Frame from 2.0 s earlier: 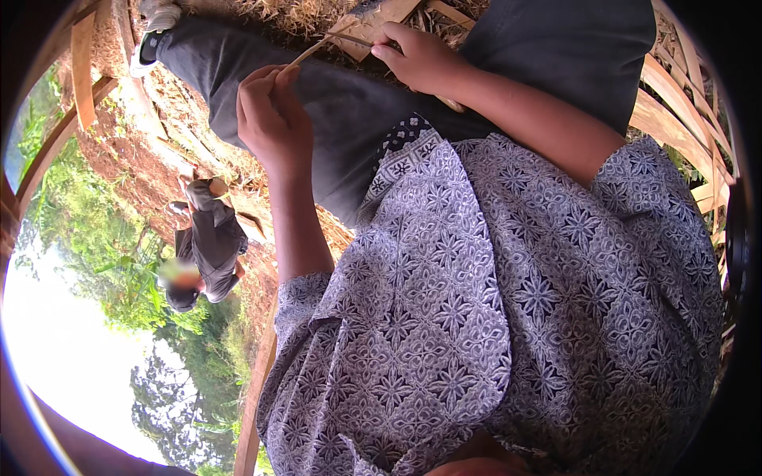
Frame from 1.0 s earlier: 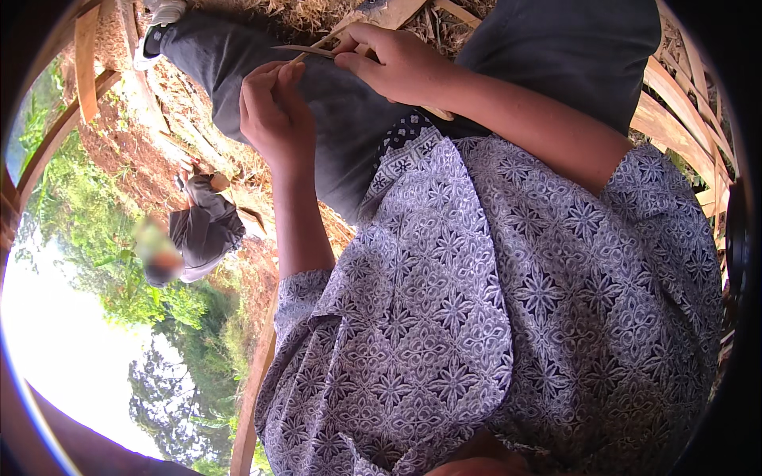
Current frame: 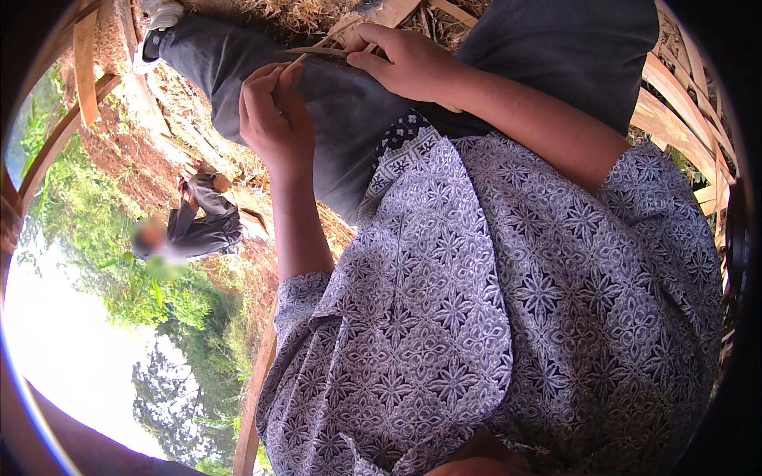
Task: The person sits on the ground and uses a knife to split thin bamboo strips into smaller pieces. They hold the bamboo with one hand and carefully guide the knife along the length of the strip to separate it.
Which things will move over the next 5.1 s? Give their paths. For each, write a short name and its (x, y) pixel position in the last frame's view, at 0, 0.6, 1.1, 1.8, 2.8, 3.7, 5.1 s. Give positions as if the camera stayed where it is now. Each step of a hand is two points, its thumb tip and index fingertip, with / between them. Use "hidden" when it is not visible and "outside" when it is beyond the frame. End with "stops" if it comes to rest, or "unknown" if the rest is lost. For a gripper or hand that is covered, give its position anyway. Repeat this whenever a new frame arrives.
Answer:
thin bamboo stick: (319, 44) (319, 45) (319, 45) (322, 48) (315, 45) (326, 27) (348, 22)
knife with wooden handle: (363, 62) (359, 62) (361, 62) (384, 56) outside outside hidden
left hand: (288, 67)/(284, 75) (288, 67)/(286, 71) (285, 71)/(284, 78) (294, 71)/(290, 77) (275, 79)/(275, 72) (303, 55)/(301, 53) (328, 48)/(325, 49)
right hand: (352, 59)/(356, 52) (339, 61)/(343, 53) (347, 61)/(349, 49) (335, 49)/(343, 38) (373, 0)/outside outside (372, 22)/(350, 3)

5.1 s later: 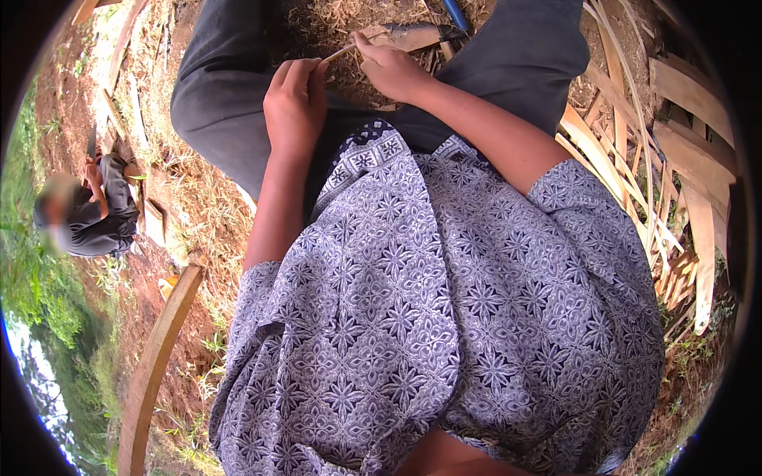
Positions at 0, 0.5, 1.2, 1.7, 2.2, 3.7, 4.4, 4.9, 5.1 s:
thin bamboo stick: (343, 51) (346, 53) (356, 54) (357, 45) (348, 48) (343, 51) (341, 53) (354, 48) (344, 49)
small piece of sandpaper: hidden hidden hidden (316, 65) (307, 65) (362, 35) (317, 57) (380, 18) (355, 38)
right hand: (359, 60)/(348, 37) (367, 65)/(353, 36) (359, 53)/(348, 41) (351, 50)/(340, 44) (340, 56)/(329, 53) (353, 41)/(342, 44) (350, 41)/(334, 45) (392, 23)/(387, 16) (361, 48)/(355, 34)

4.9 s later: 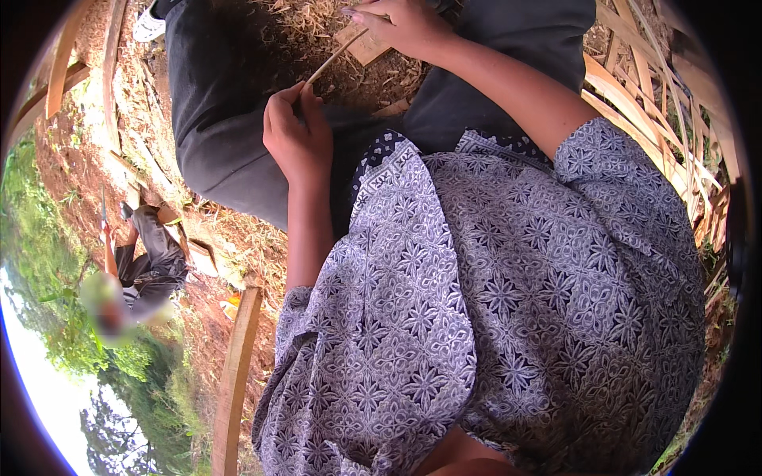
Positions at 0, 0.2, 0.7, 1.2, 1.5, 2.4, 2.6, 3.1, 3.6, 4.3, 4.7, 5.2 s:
thin bamboo stick: (336, 55) (327, 59) (302, 55) (292, 56) (291, 55) (313, 45) (334, 26) (354, 10) (347, 11) hidden hidden hidden
small piece of sandpaper: (354, 17) (336, 44) (324, 38) (315, 34) (320, 29) hidden hidden hidden hidden hidden hidden hidden
left hand: (309, 87)/(305, 90) (304, 84)/(301, 88) (280, 74)/(277, 78) (264, 84)/(262, 88) (264, 85)/(263, 89) (305, 59)/(299, 63) (314, 53)/(307, 57) (413, 398)/(439, 406) (447, 431)/(467, 435) (449, 405)/(487, 408) (428, 410)/(476, 410) (281, 60)/(288, 43)
right hand: (367, 18)/(360, 12) (345, 51)/(335, 39) (312, 62)/(290, 49) (317, 57)/(299, 36) (320, 61)/(298, 35) (342, 41)/(318, 27) (363, 22)/(349, 7) (347, 15)/(342, 7) (341, 14)/(333, 8) (331, 15)/(325, 8) (331, 13)/(324, 6) (332, 20)/(327, 9)

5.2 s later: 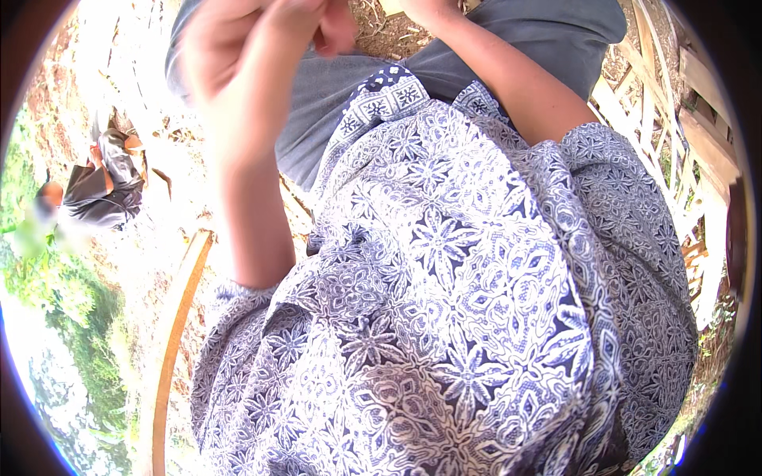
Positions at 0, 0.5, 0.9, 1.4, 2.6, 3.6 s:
left hand: outside outside (333, 3)/(328, 0) (330, 7)/(322, 9) outside/(313, 5) outside/(316, 6)
right hand: outside outside outside (366, 3)/outside outside outside

